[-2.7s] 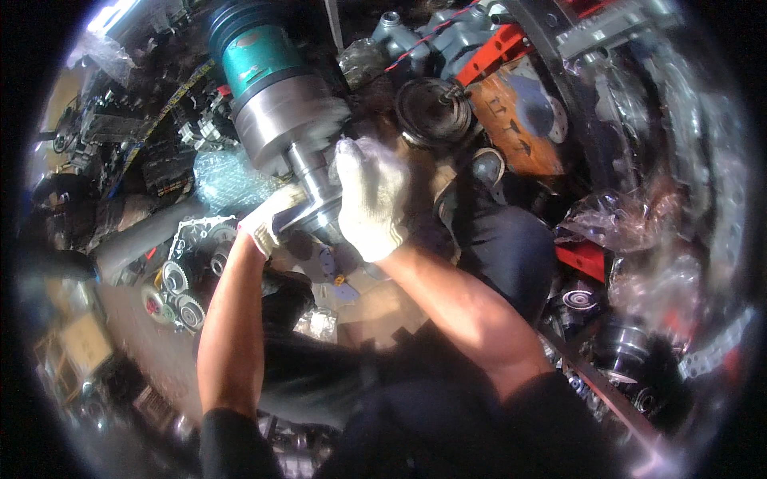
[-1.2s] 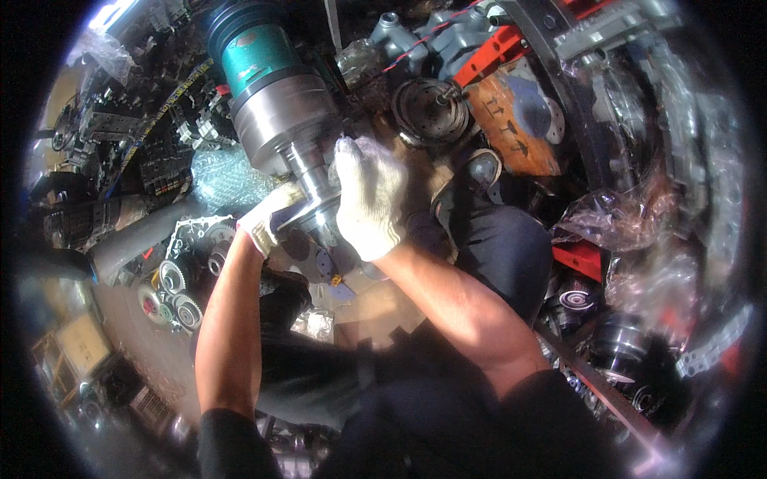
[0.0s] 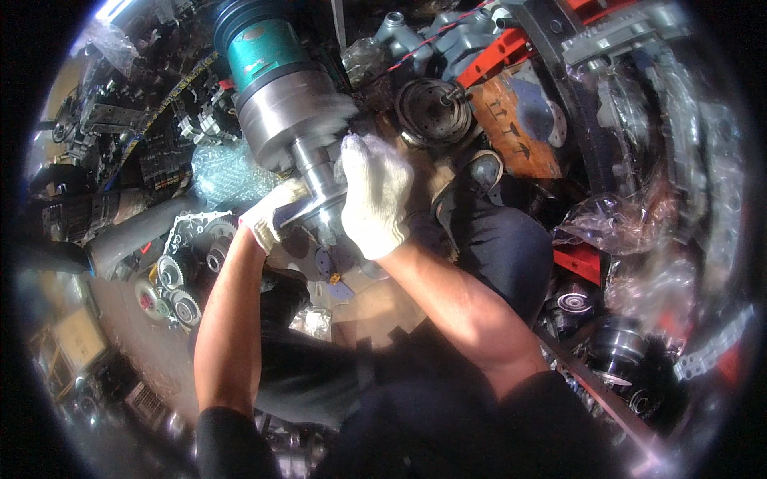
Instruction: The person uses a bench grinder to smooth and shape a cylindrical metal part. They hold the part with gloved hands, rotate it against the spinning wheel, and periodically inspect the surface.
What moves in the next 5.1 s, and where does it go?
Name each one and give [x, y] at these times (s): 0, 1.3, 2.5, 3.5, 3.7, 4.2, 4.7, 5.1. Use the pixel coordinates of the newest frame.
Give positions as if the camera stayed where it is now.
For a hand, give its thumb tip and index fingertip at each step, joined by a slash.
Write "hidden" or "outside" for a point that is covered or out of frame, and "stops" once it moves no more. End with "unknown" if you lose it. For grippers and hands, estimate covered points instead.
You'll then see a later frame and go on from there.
folded purple sandpaper disc: [288, 212] [286, 212] [282, 217] [281, 218] [283, 216] [294, 216] [309, 223] [308, 225]
left hand: [321, 211]/[327, 200] [312, 198]/[318, 200] [304, 216]/[318, 195] [305, 219]/[313, 206] [306, 219]/[315, 199] [317, 200]/[326, 197] [307, 241]/[320, 215] [322, 226]/[333, 212]
right hand: [346, 143]/[346, 161] [345, 144]/[344, 160] [349, 142]/[347, 167] [349, 144]/[347, 164] [347, 144]/[346, 166] [353, 143]/[349, 166] [365, 158]/[357, 168] [368, 164]/[362, 180]

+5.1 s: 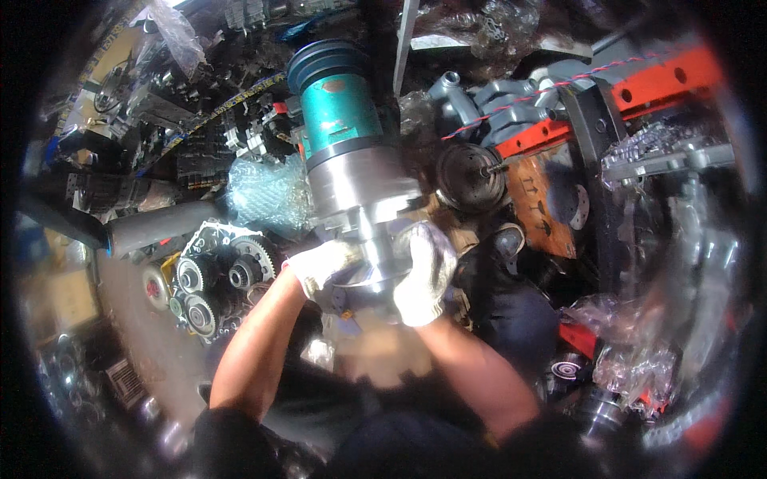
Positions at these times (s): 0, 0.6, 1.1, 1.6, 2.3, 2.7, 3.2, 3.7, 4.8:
left hand: [357, 275]/[369, 264] [362, 269]/[369, 262] [364, 265]/[370, 259] [362, 267]/[369, 258] [361, 267]/[369, 260] [358, 268]/[364, 267] [357, 262]/[356, 263] [360, 256]/[364, 257] [358, 252]/[366, 255]
right hand: [417, 239]/[407, 249] [410, 241]/[406, 228] [416, 239]/[409, 248] [414, 242]/[413, 233] [411, 239]/[407, 232] [411, 242]/[409, 238] [418, 242]/[413, 242] [411, 234]/[406, 240] [403, 238]/[406, 215]

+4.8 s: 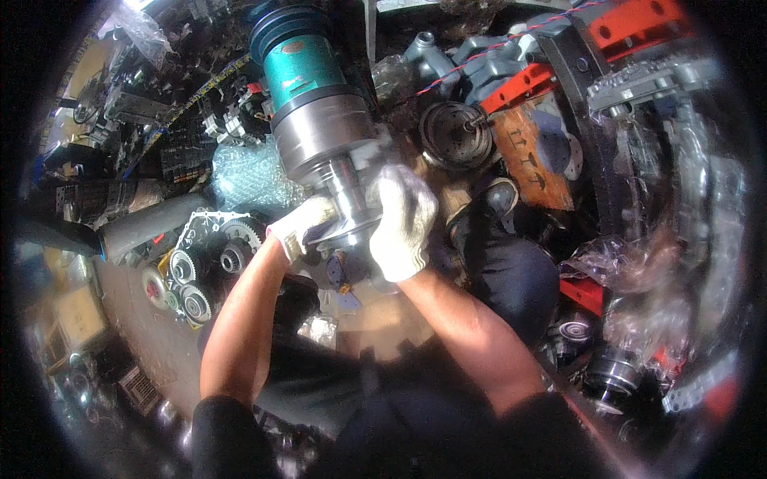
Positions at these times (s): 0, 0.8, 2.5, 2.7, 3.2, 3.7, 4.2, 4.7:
folded purple sandpaper disc: [318, 231] [319, 230] [318, 228] [318, 229] [318, 229] [318, 229] [322, 230] [334, 241]
left hand: [342, 217]/[351, 220] [345, 234]/[351, 216] [343, 214]/[350, 214] [344, 212]/[350, 213] [340, 211]/[348, 214] [343, 209]/[351, 211] [344, 223]/[347, 220] [345, 231]/[349, 231]
right hand: [381, 192]/[379, 166] [381, 195]/[380, 166] [383, 186]/[380, 170] [382, 188]/[380, 165] [382, 192]/[380, 165] [381, 192]/[380, 165] [385, 188]/[382, 168] [394, 188]/[391, 196]

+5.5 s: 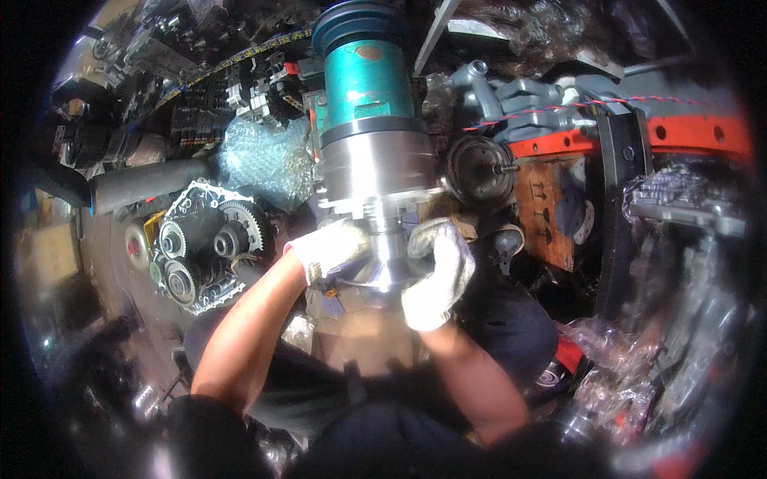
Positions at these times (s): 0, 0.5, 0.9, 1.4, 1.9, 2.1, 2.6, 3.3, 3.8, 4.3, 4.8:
folded purple sandpaper disc: [350, 263] [351, 263] [353, 263] [351, 258] [353, 256] [354, 257] [353, 254] [300, 246] [304, 248] [314, 232] [332, 261]
left hand: [364, 252]/[362, 248] [365, 252]/[365, 251] [369, 257]/[369, 251] [365, 252]/[366, 249] [371, 251]/[377, 242] [364, 249]/[376, 246] [364, 248]/[370, 245] [333, 233]/[344, 224] [307, 214]/[320, 219] [299, 220]/[290, 224] [302, 279]/[315, 240]
right hand: [423, 251]/[428, 231] [427, 243]/[425, 243] [430, 245]/[426, 240] [431, 241]/[422, 233] [431, 239]/[426, 237] [433, 236]/[425, 235] [436, 236]/[422, 240] [441, 226]/[420, 240] [444, 223]/[421, 236] [448, 223]/[423, 232] [450, 221]/[422, 233]

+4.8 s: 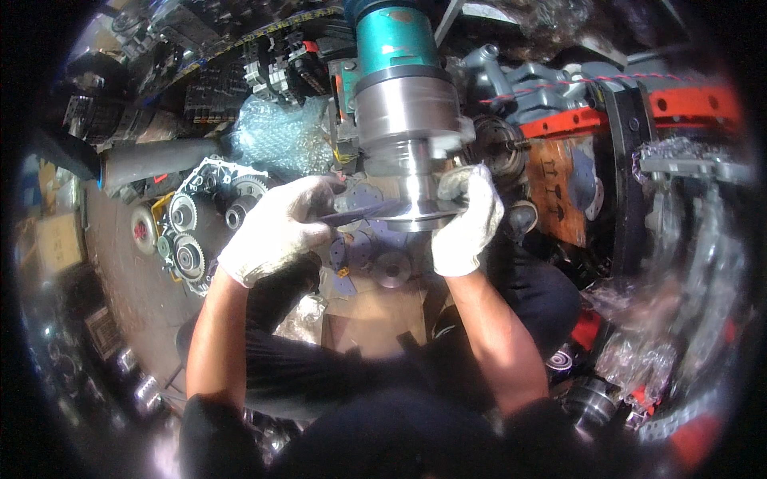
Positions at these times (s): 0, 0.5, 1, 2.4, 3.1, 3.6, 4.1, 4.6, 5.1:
folded purple sandpaper disc: [357, 214] [362, 211] [351, 200] [348, 218] [352, 217] [351, 219] [361, 222] [359, 220] [355, 207]
left hand: [327, 231]/[340, 195] [356, 245]/[364, 204] [328, 218]/[343, 185] [342, 201]/[356, 199] [360, 232]/[385, 204] [373, 193]/[382, 196] [369, 201]/[379, 205] [376, 207]/[379, 207] [378, 199]/[384, 201]
right hand: [476, 172]/[448, 189] [477, 170]/[447, 186] [477, 171]/[447, 186] [472, 174]/[447, 187] [451, 186]/[444, 194] [460, 183]/[441, 198] [454, 187]/[442, 195] [466, 184]/[446, 196] [470, 174]/[441, 179]

